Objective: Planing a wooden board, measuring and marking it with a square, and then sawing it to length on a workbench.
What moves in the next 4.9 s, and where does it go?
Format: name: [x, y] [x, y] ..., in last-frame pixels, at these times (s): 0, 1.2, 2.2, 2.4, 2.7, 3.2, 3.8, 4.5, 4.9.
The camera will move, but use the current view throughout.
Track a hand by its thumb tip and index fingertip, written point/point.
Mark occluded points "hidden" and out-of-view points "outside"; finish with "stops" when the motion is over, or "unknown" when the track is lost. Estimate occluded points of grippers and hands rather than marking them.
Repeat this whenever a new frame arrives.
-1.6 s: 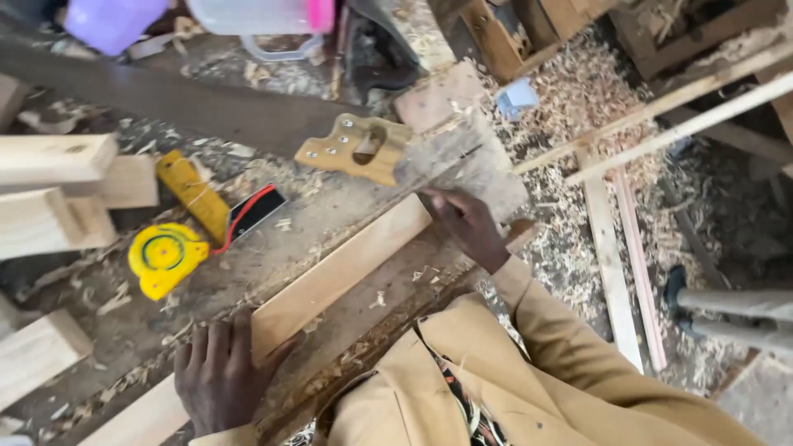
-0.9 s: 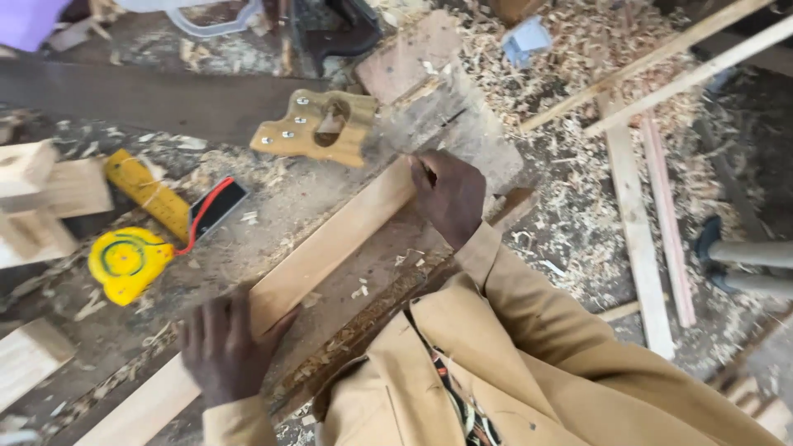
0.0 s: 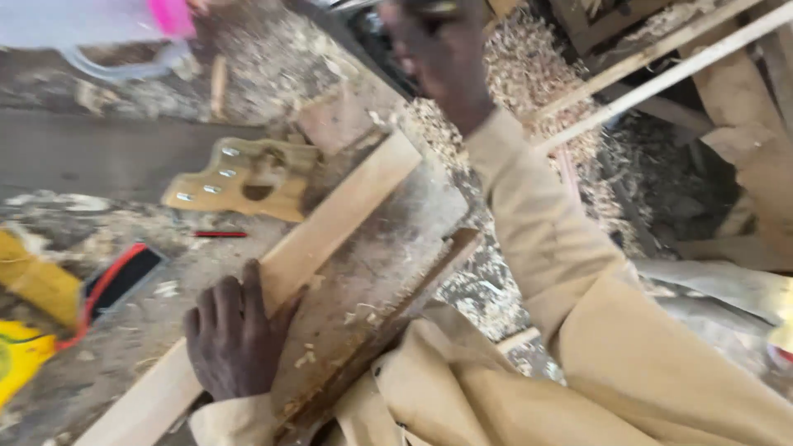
long pale wooden board: [260, 285] [350, 177] [361, 167] [353, 175] [366, 163] [359, 167] [363, 162] [355, 176] [354, 173]
metal hand plane: [378, 37] [495, 79] [482, 60] [506, 93] [469, 68] [507, 94] [474, 75] [509, 110] [491, 122]
left hand: [298, 287]/[249, 263] [384, 186]/[329, 197] [380, 183]/[323, 191] [375, 192]/[323, 195] [380, 183]/[329, 174] [376, 186]/[328, 191] [373, 189]/[323, 177] [372, 188]/[324, 188] [371, 187]/[324, 173]
right hand: [384, 4]/[416, 40] [550, 75]/[517, 78] [528, 46]/[501, 47] [562, 106]/[532, 101] [518, 64]/[515, 99] [560, 109]/[532, 102] [528, 68]/[507, 69] [561, 114]/[533, 108] [543, 110]/[527, 116]

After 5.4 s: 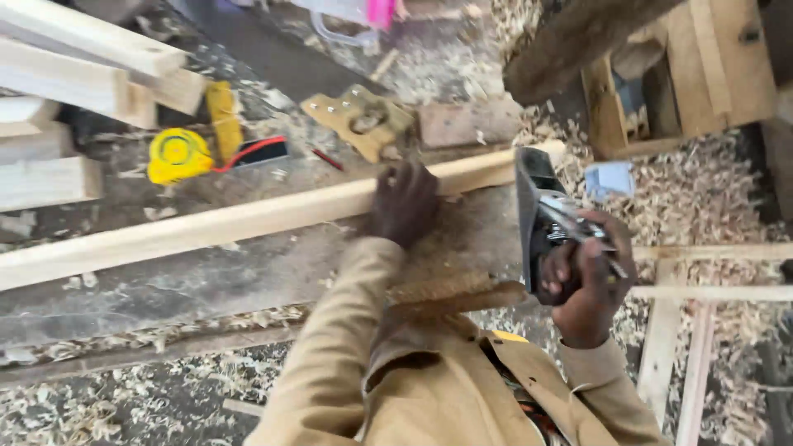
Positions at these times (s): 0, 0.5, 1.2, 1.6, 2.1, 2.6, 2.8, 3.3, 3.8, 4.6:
long pale wooden board: [260, 217] [193, 274] [303, 251] stops
metal hand plane: [548, 223] [258, 72] [270, 75] [270, 75] [270, 75] [270, 75] [270, 75] hidden hidden hidden
yellow tape measure: [180, 155] [180, 155] [178, 140] [278, 220] [307, 320] [179, 317] stops
short red pencil: [327, 160] [327, 160] [323, 165] hidden hidden hidden hidden hidden [373, 246] [338, 232]
left hand: [436, 193]/[427, 176] [398, 263]/[370, 217] [201, 144]/[163, 127] [275, 194]/[277, 189] [314, 317]/[323, 293] [194, 277]/[183, 286] [189, 267]/[178, 279] [180, 264]/[171, 282] stops
right hand: [596, 242]/[587, 216] [248, 129]/[225, 109] [301, 169]/[313, 166] [334, 227]/[335, 218] [420, 236]/[419, 243] [561, 173]/[553, 170] [553, 172]/[542, 175] [531, 193]/[534, 176] [333, 239]/[338, 237] [305, 239]/[306, 236]

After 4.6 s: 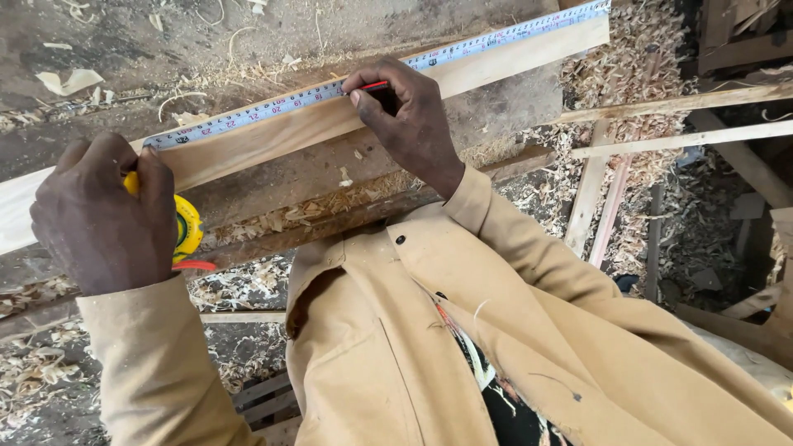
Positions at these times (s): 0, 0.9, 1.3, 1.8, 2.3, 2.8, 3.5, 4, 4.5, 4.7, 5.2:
long pale wooden board: [297, 129] [297, 129] [297, 129] [297, 129] [297, 129] [297, 129] [297, 129] [297, 129] [297, 129] [297, 129] [275, 126]
yellow tape measure: [174, 223] [162, 221] [141, 214] [6, 68] stops
short red pencil: [372, 87] [391, 71] [413, 90] [439, 113] [463, 119] [400, 95] [369, 86] [344, 83] [383, 75] outside outside
yellow and black try square: outside outside outside outside [244, 100] [301, 103] [320, 106] [318, 108] [312, 97] [228, 55] [204, 40]
left hand: [141, 156]/[136, 182] [159, 158]/[154, 171] [199, 148]/[184, 142] outside [303, 124]/[278, 94] [327, 171]/[332, 130] [320, 171]/[327, 123] [319, 176]/[322, 124] [299, 163]/[297, 114] [184, 103]/[182, 49] [311, 157]/[252, 54]
right hand: [352, 93]/[347, 91] [365, 88]/[356, 90] [429, 141]/[408, 136] [416, 114]/[403, 112] [449, 115]/[438, 104] [400, 98]/[382, 69] [371, 86]/[350, 70] [345, 94]/[333, 65] [360, 76]/[349, 73] outside outside

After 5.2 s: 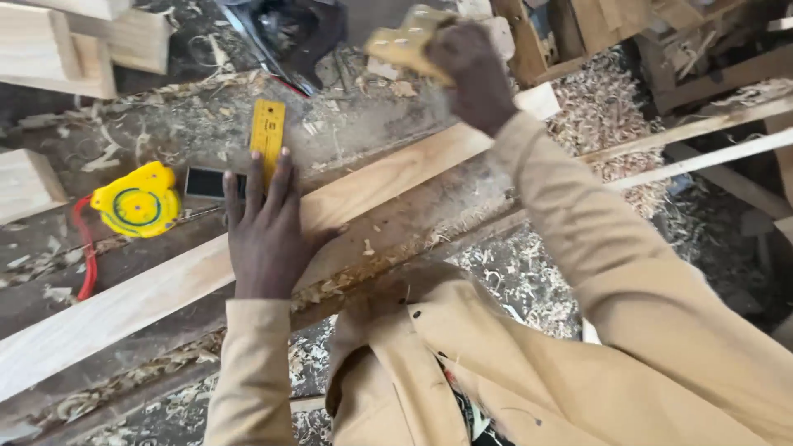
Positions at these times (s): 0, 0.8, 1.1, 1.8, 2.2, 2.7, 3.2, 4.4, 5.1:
long pale wooden board: [310, 213] [407, 126] [435, 109] [546, 69] [532, 74] [525, 77] [521, 86] [528, 75] [512, 77]
yellow and black try square: [252, 159] [219, 151] [219, 151] hidden hidden hidden hidden hidden hidden
hand saw with wooden handle: [390, 31] [654, 162] [634, 112] [626, 123] [621, 122] [623, 119] [662, 97] [656, 91] [631, 123]
left hand: [343, 232]/[297, 165] [490, 109]/[486, 78] [526, 95]/[523, 61] [563, 86]/[567, 42] [560, 88]/[558, 46] [560, 86]/[559, 46] [523, 98]/[492, 25] [525, 99]/[500, 21] [516, 98]/[491, 19]
right hand: [453, 75]/[430, 60] [706, 280]/[714, 277] [691, 215]/[708, 199] [677, 211]/[661, 190] [666, 204]/[655, 184] [677, 201]/[666, 182] [672, 158]/[664, 134] [672, 163]/[668, 140] [677, 195]/[661, 181]

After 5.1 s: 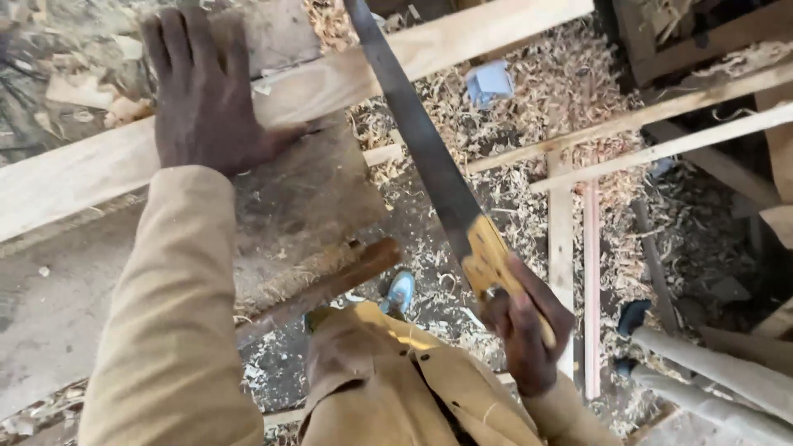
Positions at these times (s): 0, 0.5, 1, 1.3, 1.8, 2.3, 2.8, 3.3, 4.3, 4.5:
long pale wooden board: [291, 97] [286, 96] [280, 96] [299, 102] [293, 84] [294, 89] [281, 90] [297, 92] [286, 70] [281, 84]
hand saw with wooden handle: [440, 173] [442, 184] [443, 195] [397, 30] [402, 42] [428, 128] [445, 195] [451, 198] [421, 94] [446, 207]

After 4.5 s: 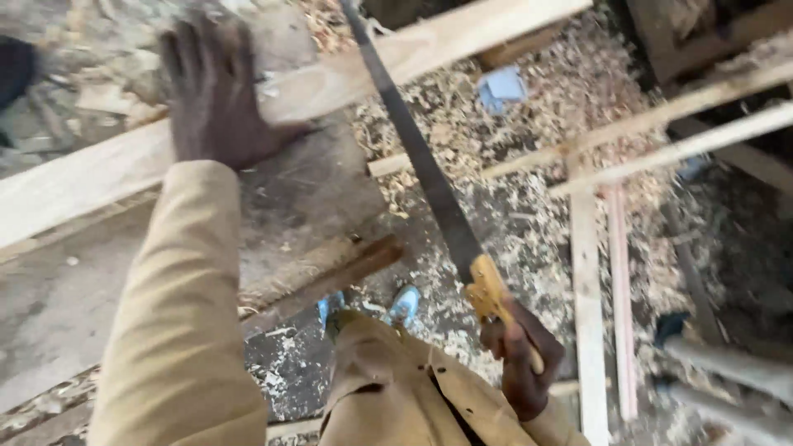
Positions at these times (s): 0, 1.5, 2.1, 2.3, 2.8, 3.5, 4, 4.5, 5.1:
long pale wooden board: [291, 97] [308, 95] [305, 96] [290, 101] [312, 114] [295, 99] [295, 125] [303, 100] [308, 84]
hand saw with wooden handle: [444, 204] [402, 64] [398, 51] [455, 215] [441, 201] [461, 233] [441, 178] [414, 92] [421, 75]
left hand: [320, 132]/[245, 26] [325, 140]/[256, 37] [324, 135]/[258, 42] [330, 132]/[249, 29] [324, 134]/[258, 36] [335, 127]/[255, 24] [335, 143]/[269, 45] [327, 155]/[265, 53] [332, 124]/[260, 22]
right hand: [511, 314]/[491, 305] [457, 156]/[435, 130] [446, 136]/[425, 109] [518, 334]/[513, 303] [500, 310]/[488, 282] [522, 346]/[516, 318] [499, 286]/[489, 257] [462, 209]/[454, 176] [475, 202]/[457, 171]

